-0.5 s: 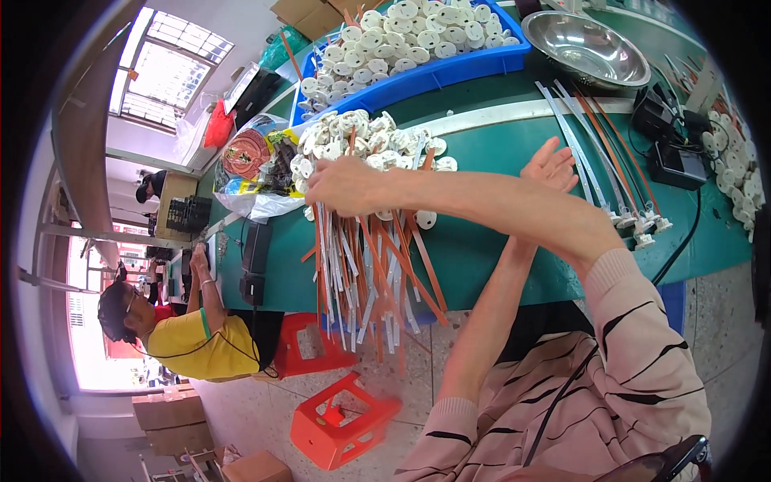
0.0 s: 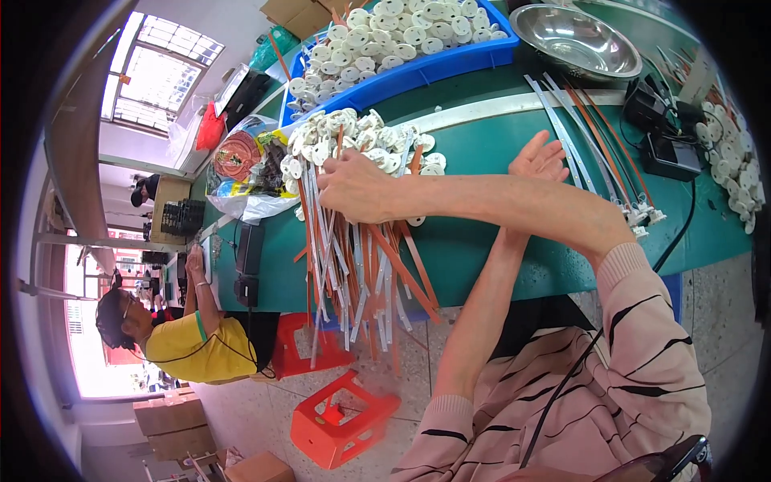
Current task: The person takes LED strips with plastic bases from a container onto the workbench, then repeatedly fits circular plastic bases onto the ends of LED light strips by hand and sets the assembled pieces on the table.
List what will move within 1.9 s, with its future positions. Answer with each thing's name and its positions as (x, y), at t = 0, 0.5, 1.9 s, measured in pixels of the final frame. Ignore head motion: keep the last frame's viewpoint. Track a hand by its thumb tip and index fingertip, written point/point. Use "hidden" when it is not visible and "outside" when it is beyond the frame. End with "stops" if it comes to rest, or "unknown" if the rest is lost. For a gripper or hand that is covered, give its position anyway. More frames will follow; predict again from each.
orange LED strip with white round base: hidden (406, 188) (492, 61)
left hand: (556, 159)/(541, 133) (537, 160)/(527, 128) (556, 173)/(541, 133)
right hand: (343, 206)/(342, 206) (471, 142)/(467, 144) (544, 137)/(541, 141)

